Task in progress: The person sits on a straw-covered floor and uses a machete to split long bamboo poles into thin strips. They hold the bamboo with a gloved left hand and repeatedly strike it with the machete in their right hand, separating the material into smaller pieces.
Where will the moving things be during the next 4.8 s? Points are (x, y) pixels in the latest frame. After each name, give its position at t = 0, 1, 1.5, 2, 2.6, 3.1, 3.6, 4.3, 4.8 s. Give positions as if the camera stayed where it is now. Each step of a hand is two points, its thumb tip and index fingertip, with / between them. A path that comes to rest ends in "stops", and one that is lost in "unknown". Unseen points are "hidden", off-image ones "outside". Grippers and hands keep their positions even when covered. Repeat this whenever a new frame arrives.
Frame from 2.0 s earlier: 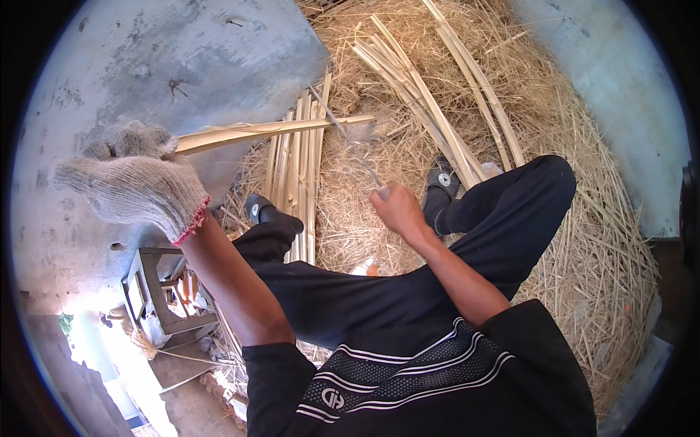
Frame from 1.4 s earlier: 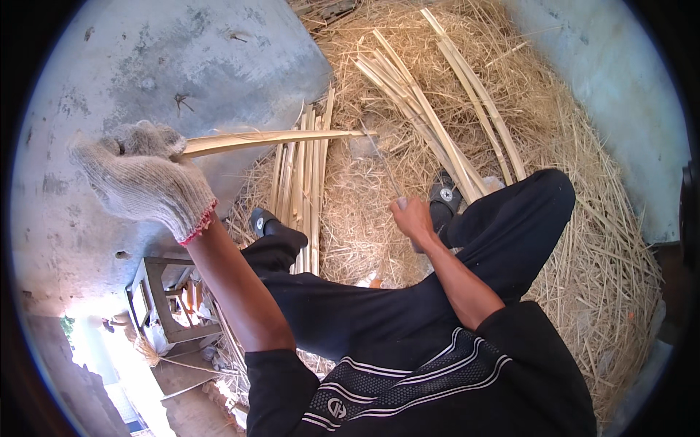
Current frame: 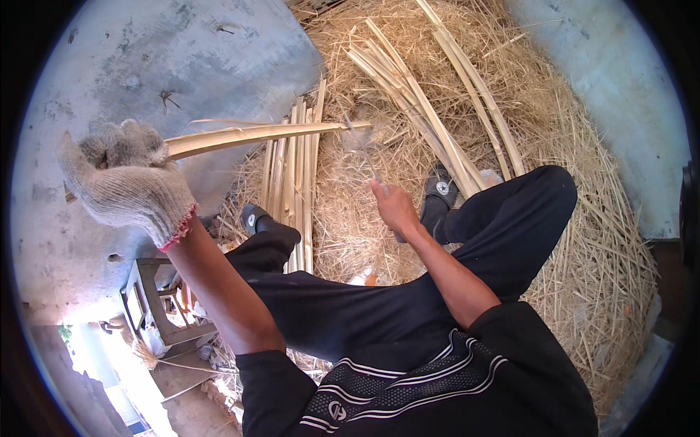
machete: (365, 162) (349, 172) (367, 153) (349, 151) (330, 152) (332, 148) (367, 146) (314, 157) (346, 156)
left hand: (72, 138)/(105, 167) (114, 124)/(126, 113) (112, 123)/(123, 113) (97, 131)/(105, 133) (96, 140)/(111, 143) (101, 147)/(113, 145) (97, 118)/(112, 117) (95, 140)/(109, 149) (100, 141)/(111, 132)
right hand: (373, 185)/(383, 202) (355, 190)/(373, 211) (375, 176)/(385, 198) (354, 176)/(367, 202) (344, 181)/(357, 199) (344, 186)/(358, 200) (372, 180)/(384, 196) (335, 188)/(350, 200) (349, 184)/(359, 198)

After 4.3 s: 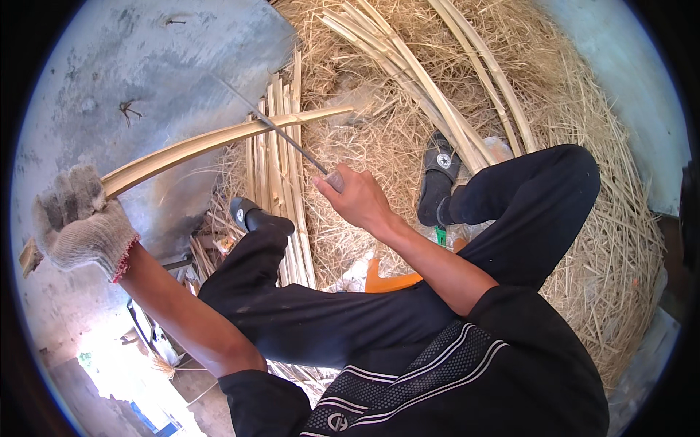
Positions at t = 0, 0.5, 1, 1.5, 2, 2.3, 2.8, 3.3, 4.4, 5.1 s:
long split bamboo strip: (206, 141) (198, 140) (194, 144) (194, 140) (198, 144) (202, 147) (197, 155) (173, 168) (184, 169) (430, 37)
machete: (293, 144) (332, 137) (307, 137) (297, 142) (314, 139) (305, 143) (232, 183) (259, 184) (395, 114) (613, 16)
left hand: (43, 203)/(59, 207) (47, 202)/(57, 185) (50, 195)/(53, 172) (47, 201)/(59, 199) (49, 226)/(63, 236) (44, 233)/(68, 248) (53, 278)/(68, 252) (51, 227)/(74, 246) (66, 295)/(90, 307) (241, 186)/(267, 182)
right hand: (322, 178)/(341, 188) (338, 170)/(352, 183) (316, 175)/(333, 187) (320, 178)/(337, 196) (321, 168)/(342, 187) (316, 179)/(340, 195) (274, 228)/(314, 231) (278, 219)/(314, 227) (379, 143)/(385, 162) outside

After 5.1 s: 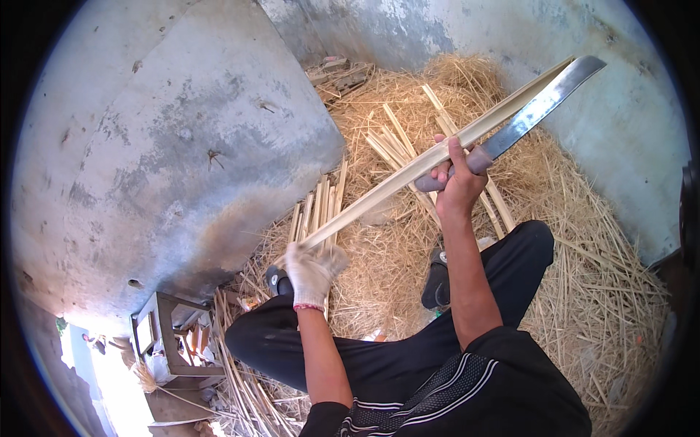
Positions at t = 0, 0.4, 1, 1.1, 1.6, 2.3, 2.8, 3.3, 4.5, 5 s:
long split bamboo strip: (421, 166) (409, 168) (261, 174) (268, 171) (268, 168) (268, 177) (268, 187) (270, 184) (257, 202) (259, 200)
machete: (520, 122) (439, 108) (428, 151) (427, 173) (391, 220) (385, 235) (389, 243) (388, 240) (389, 236) (398, 245)
left hand: (302, 241)/(318, 244) (347, 162)/(340, 154) (216, 133)/(232, 139) (230, 133)/(246, 148) (247, 130)/(260, 153) (232, 146)/(249, 161) (224, 155)/(240, 169) (227, 151)/(241, 166) (205, 182)/(222, 186) (214, 173)/(230, 184)
right hand: (454, 139)/(453, 139) (407, 171)/(404, 178) (403, 208)/(409, 213) (410, 218)/(416, 225) (399, 252)/(408, 257) (387, 253)/(394, 261) (393, 261)/(404, 271) (396, 260)/(407, 267) (397, 268)/(401, 268) (408, 269)/(417, 272)

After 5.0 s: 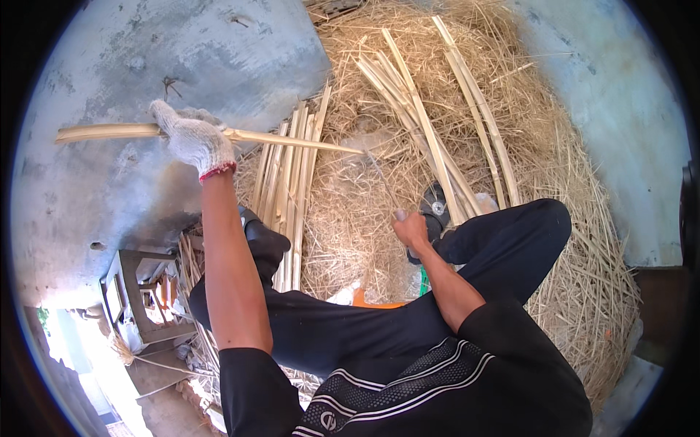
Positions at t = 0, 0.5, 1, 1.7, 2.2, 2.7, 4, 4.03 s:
long split bamboo strip: (217, 133) (218, 120) (228, 123) (222, 149) (230, 141) (223, 153) (227, 118) (230, 114)
machete: (386, 188) (366, 183) (374, 189) (377, 182) (377, 188) (356, 188) (352, 173) (363, 175)
left hand: (156, 103)/(178, 115) (157, 83)/(180, 116) (189, 93)/(188, 120) (189, 151)/(200, 157) (197, 131)/(201, 146) (170, 131)/(186, 143) (184, 84)/(190, 98) (185, 82)/(191, 96)
right hand: (396, 218)/(405, 221) (373, 207)/(385, 223) (378, 204)/(386, 223) (382, 197)/(389, 223) (381, 204)/(387, 227) (367, 210)/(378, 228) (361, 197)/(370, 209) (364, 196)/(373, 208)

